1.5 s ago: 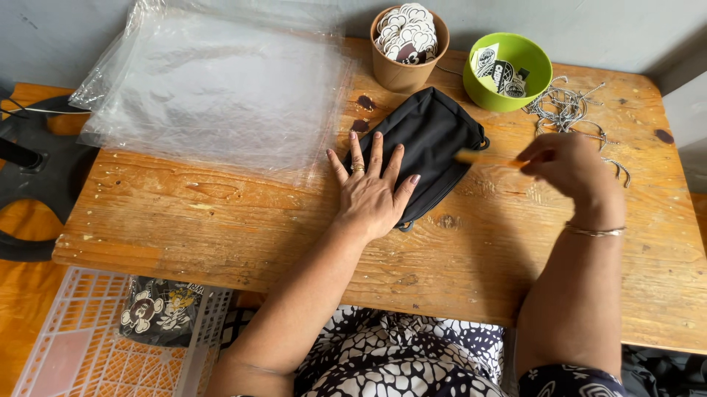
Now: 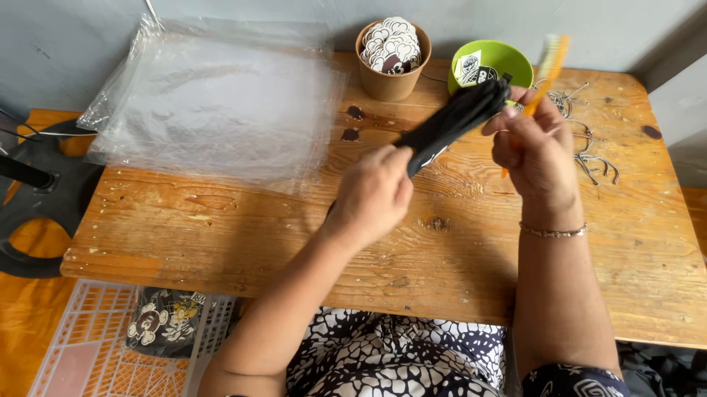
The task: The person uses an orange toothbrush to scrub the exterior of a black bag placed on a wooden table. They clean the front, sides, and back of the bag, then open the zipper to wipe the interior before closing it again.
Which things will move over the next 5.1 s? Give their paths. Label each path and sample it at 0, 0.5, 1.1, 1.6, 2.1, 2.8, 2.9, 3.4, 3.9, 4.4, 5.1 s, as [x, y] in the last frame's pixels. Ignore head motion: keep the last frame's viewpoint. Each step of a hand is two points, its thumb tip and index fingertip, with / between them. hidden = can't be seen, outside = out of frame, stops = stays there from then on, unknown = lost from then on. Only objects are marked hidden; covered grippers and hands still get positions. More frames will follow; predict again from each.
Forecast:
black printed zipper pouch: [451, 121] [416, 169] [417, 170] [413, 174] [411, 177] [410, 178] [417, 178] [414, 182] stops
orange toothbrush: [532, 105] [488, 142] [510, 130] [444, 143] [434, 158] [445, 143] [476, 134] [471, 139] [472, 139] [466, 147] [452, 147]
left hand: [405, 176]/[413, 154] [374, 152]/[361, 144] [378, 184]/[371, 139] [376, 182]/[371, 141] [368, 173]/[375, 142] [364, 176]/[360, 124] [366, 176]/[363, 127] [363, 178]/[362, 131] [364, 181]/[366, 132] [360, 179]/[369, 131] [363, 177]/[361, 121]
right hand: [503, 107]/[506, 94] [476, 147]/[492, 133] [512, 137]/[518, 130] [448, 146]/[450, 144] [438, 161]/[437, 152] [451, 147]/[445, 146] [480, 139]/[479, 130] [478, 145]/[477, 138] [480, 148]/[478, 139] [481, 152]/[473, 146] [462, 151]/[458, 148]

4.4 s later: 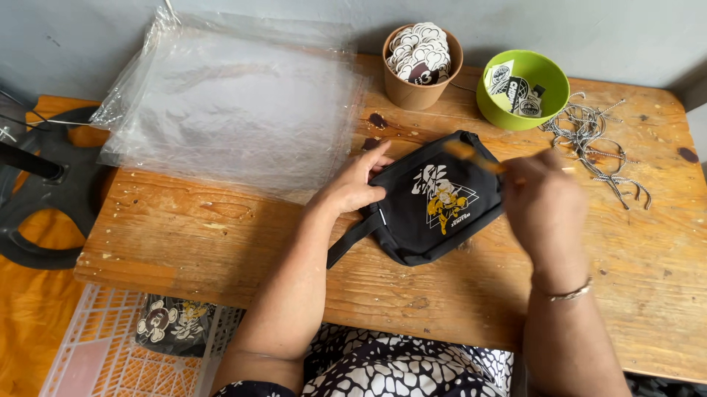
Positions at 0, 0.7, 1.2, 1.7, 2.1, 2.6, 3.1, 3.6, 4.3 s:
black printed zipper pouch: [436, 200] [434, 198] [440, 195] [443, 199] [452, 198] [445, 199] [447, 194] [448, 197] [441, 197]
orange toothbrush: [495, 168] [477, 163] [525, 148] [515, 161] [520, 157] [503, 148] [524, 147] [519, 158] [483, 157]
left hand: [379, 192]/[390, 142] [382, 190]/[383, 131] [387, 176]/[393, 133] [393, 181]/[373, 174] [393, 183]/[388, 176] [393, 177]/[394, 165] [390, 174]/[389, 151] [393, 166]/[395, 156] [399, 168]/[397, 153]
right hand: [510, 174]/[503, 168] [488, 168]/[484, 165] [526, 158]/[533, 150] [505, 174]/[511, 167] [516, 173]/[522, 164] [509, 159]/[509, 146] [532, 162]/[532, 152] [526, 168]/[525, 160] [495, 173]/[490, 156]

